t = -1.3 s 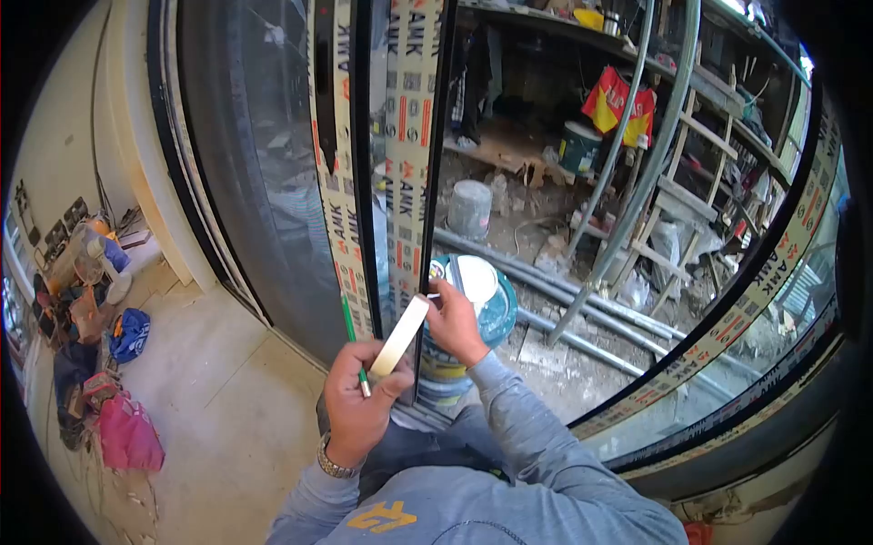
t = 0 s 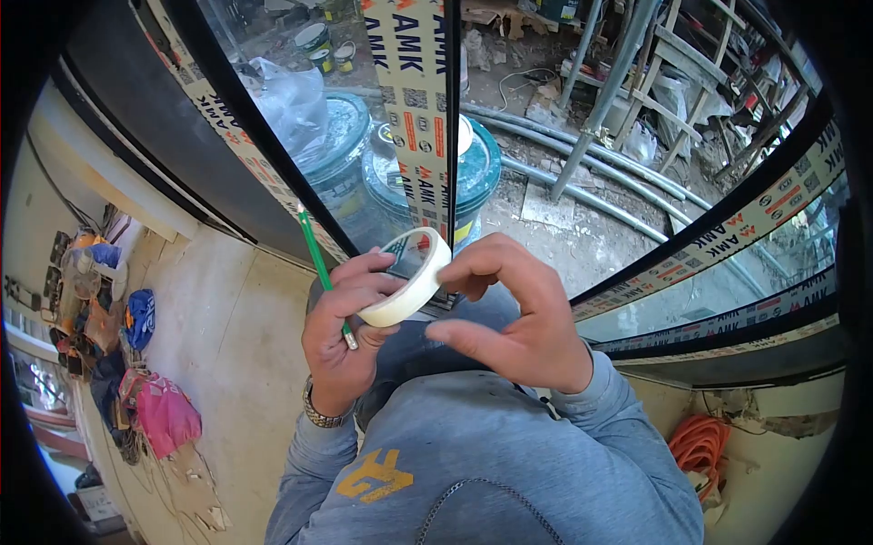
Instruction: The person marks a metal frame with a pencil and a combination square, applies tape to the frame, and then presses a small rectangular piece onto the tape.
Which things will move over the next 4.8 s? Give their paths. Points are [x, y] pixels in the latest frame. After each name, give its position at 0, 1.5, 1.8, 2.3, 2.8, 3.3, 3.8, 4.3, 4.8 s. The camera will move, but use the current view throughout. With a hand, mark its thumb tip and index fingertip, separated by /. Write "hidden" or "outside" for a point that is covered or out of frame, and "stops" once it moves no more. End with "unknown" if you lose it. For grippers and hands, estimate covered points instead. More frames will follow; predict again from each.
roll of masking tape: [406, 278] [410, 290] [392, 316] [385, 336] [359, 351] [352, 345] [431, 295] [333, 237] [365, 126]
green pencil: [325, 277] [342, 285] [351, 277] [350, 253] [344, 256] [340, 270] [325, 290] [218, 262] [296, 124]
left hand: [402, 327]/[380, 295] [413, 351]/[395, 305] [400, 343]/[392, 303] [380, 306]/[390, 290] [362, 313]/[375, 305] [352, 314]/[367, 319] [387, 350]/[368, 306] [281, 296]/[262, 276] [357, 109]/[334, 125]
right hand: [436, 326]/[447, 280] [441, 241]/[397, 269] [433, 335]/[422, 304] [404, 356]/[405, 312] [402, 351]/[379, 314] [373, 359]/[373, 343] [418, 261]/[425, 247] [407, 202]/[418, 195] unknown

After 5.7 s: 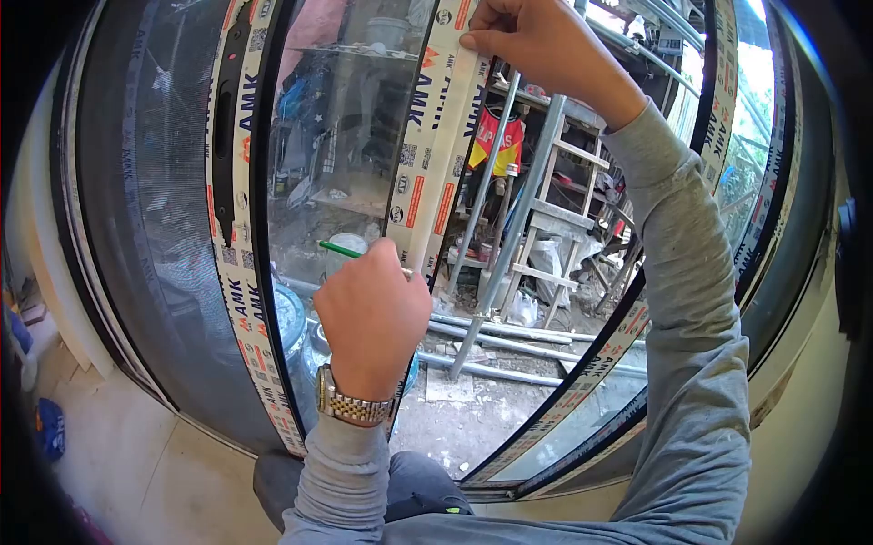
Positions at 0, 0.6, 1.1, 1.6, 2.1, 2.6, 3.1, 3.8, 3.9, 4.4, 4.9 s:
green pencil: [357, 255] [352, 251] [351, 251] [353, 250] [350, 248] [348, 249] [343, 247] [345, 249] [352, 253] [411, 262] [356, 363]
left hand: [402, 274]/[386, 281] [403, 267]/[385, 277] [403, 266]/[386, 278] [405, 265]/[387, 277] [404, 264]/[386, 276] [402, 266]/[386, 271] [399, 264]/[383, 268] [401, 267]/[385, 268] [409, 273]/[393, 277] [474, 295]/[461, 301] [448, 377]/[425, 356]
right hand: [479, 39]/[497, 41] [477, 37]/[496, 39] [480, 38]/[497, 39] [480, 35]/[496, 35] [478, 34]/[496, 36] [475, 32]/[494, 35] [463, 15]/outside [404, 246]/[438, 187] [408, 248]/[443, 186] [433, 247]/[473, 189] [501, 15]/[521, 17]

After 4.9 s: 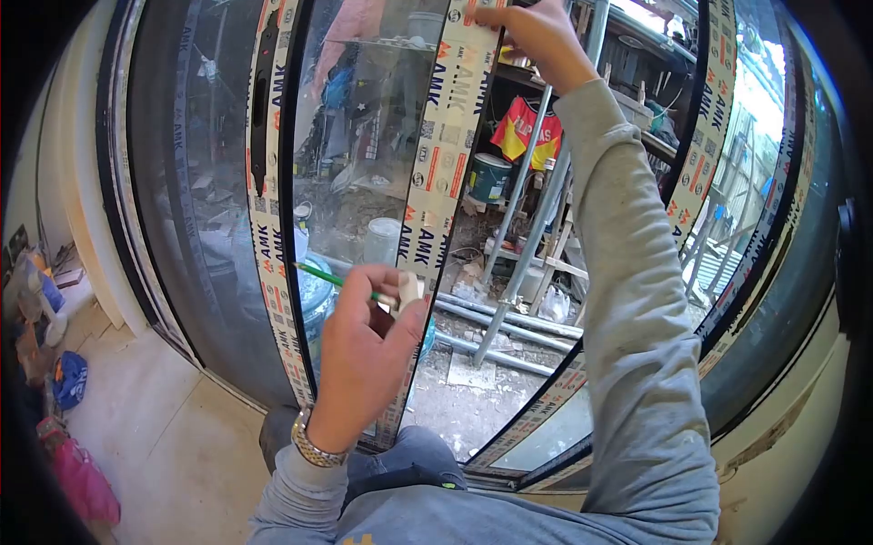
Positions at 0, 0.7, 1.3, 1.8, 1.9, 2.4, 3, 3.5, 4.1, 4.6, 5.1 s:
roll of masking tape: [409, 292] [354, 235] [384, 281] [409, 260] [408, 265] [413, 253] hidden hidden [511, 333] [581, 400] [665, 328]
green pencil: [341, 282] [272, 237] [326, 275] [349, 231] [350, 232] [360, 217] [352, 213] [356, 224] [472, 308] [550, 371] [639, 323]
left hand: [418, 306]/[400, 285] [376, 247]/[353, 210] [381, 270]/[370, 277] [405, 231]/[392, 234] [407, 231]/[394, 234] [412, 224]/[398, 228] [414, 217]/[393, 228] [412, 227]/[397, 226] [515, 337]/[510, 312] [587, 405]/[585, 386] [668, 330]/[650, 329]
right hand: [473, 6]/[501, 6] [363, 227]/[375, 225] [457, 31]/[468, 15] [465, 28]/[469, 21] [464, 27]/[469, 21] [469, 31]/[475, 12] [436, 136]/[494, 82] [412, 214]/[463, 161] [518, 336]/[521, 325] [674, 309]/[674, 307] [719, 139]/[721, 140]

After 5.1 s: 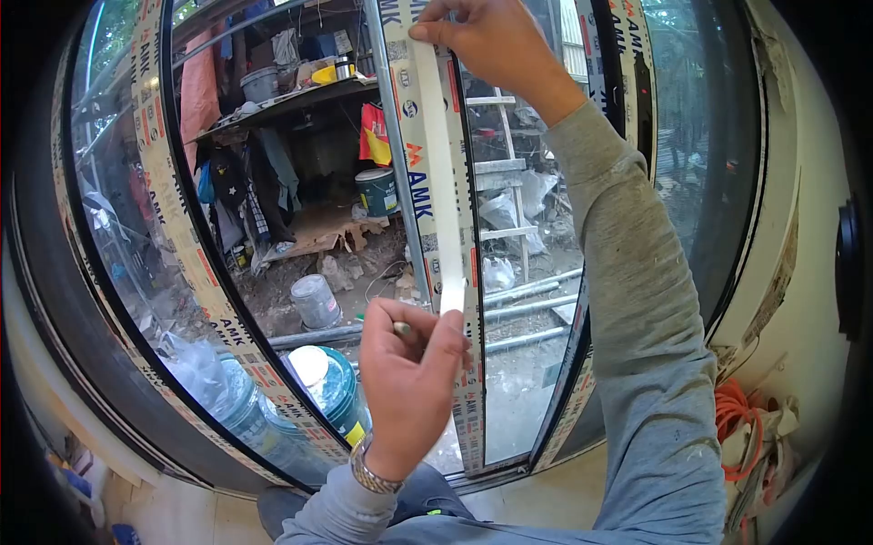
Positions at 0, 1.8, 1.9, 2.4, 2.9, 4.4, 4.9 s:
roll of masking tape: [452, 311] [465, 308] [465, 308] [467, 311] [472, 302] [363, 353] [363, 381]
green pencil: [396, 327] [415, 254] [414, 254] [413, 261] [407, 274] [306, 365] [299, 407]
left hand: [453, 313]/[428, 323] [448, 258]/[438, 271] [448, 258]/[437, 270] [450, 256]/[447, 267] [435, 255]/[443, 260] [384, 389]/[352, 397] [364, 417]/[341, 429]
right hand: [424, 26]/[433, 26] [420, 31]/[427, 11] [422, 32]/outside [450, 243]/[453, 118] [446, 245]/[437, 122] [386, 374]/[379, 315] [376, 88]/[378, 68]

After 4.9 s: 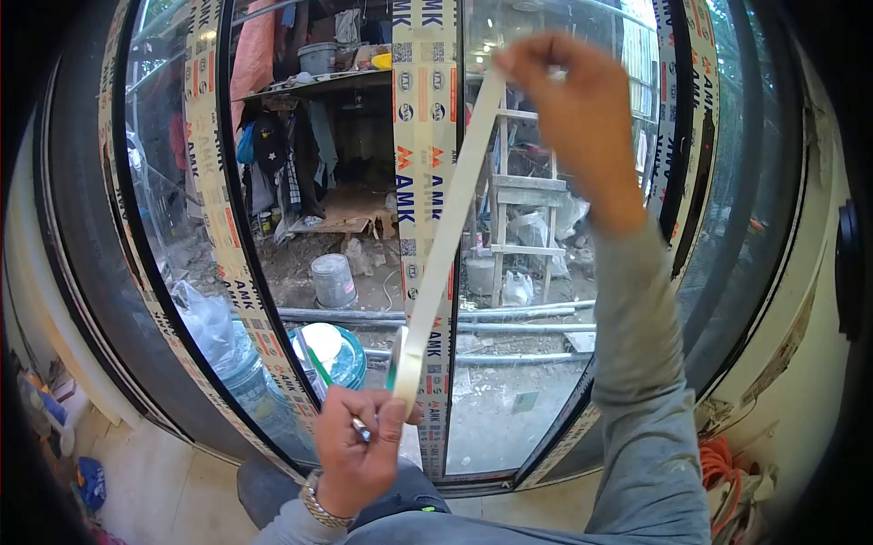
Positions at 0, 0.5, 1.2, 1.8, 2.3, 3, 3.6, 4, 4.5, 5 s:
roll of masking tape: [404, 371] [440, 343] [441, 328] [447, 332] [446, 331] [447, 329] [439, 309] [436, 310] [436, 311] [461, 326]
green pencil: [331, 386] [405, 345] [364, 318] [374, 324] [377, 322] [378, 318] [382, 299] [379, 289] [367, 295] [372, 285]
left hand: [399, 406]/[371, 415] [441, 340]/[418, 350] [445, 331]/[417, 326] [450, 341]/[426, 334] [451, 342]/[425, 336] [450, 338]/[426, 331] [444, 328]/[434, 308] [441, 315]/[428, 305] [440, 309]/[420, 296] [426, 281]/[407, 275]
right hand: [485, 88]/[486, 69] [445, 38]/[451, 27] [443, 27]/[454, 3] [451, 28]/[455, 22] [453, 27]/[463, 26] [454, 29]/[459, 27] [448, 80]/[442, 48] [442, 143]/[446, 52] [438, 246]/[448, 123] [444, 244]/[430, 123]

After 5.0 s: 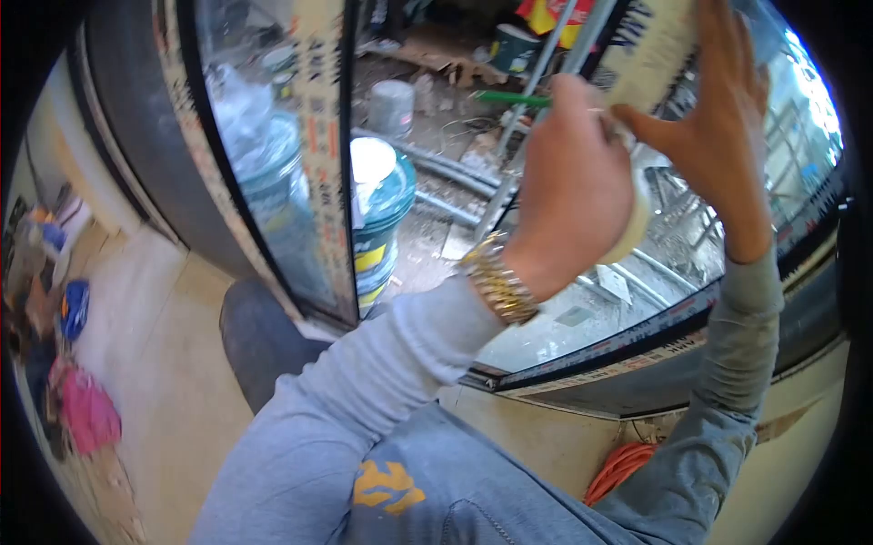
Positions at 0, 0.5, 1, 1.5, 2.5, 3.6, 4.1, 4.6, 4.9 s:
roll of masking tape: [628, 211] [601, 217] [520, 236] [421, 213] [421, 131] hidden hidden [466, 145] [466, 145]
green pencil: [532, 101] [628, 141] [357, 267] [304, 269] [223, 308] hidden [617, 3] [376, 13] [231, 84]
black tape measure: hidden hidden hidden [332, 151] [332, 151] [390, 145] [404, 350] stops
left hand: [610, 134]/[589, 114] [655, 208]/[645, 164] [414, 295]/[378, 268] [358, 301]/[328, 285] [260, 320]/[251, 323] [250, 306]/[249, 294] [621, 107]/[698, 57] unknown
right hand: [635, 107]/outside [619, 136]/[703, 10] [418, 340]/[432, 302] [350, 336]/[354, 310] [383, 204]/[387, 199] [394, 169]/[392, 147] [395, 330]/[399, 331] [381, 356]/[415, 339] [400, 331]/[402, 326]

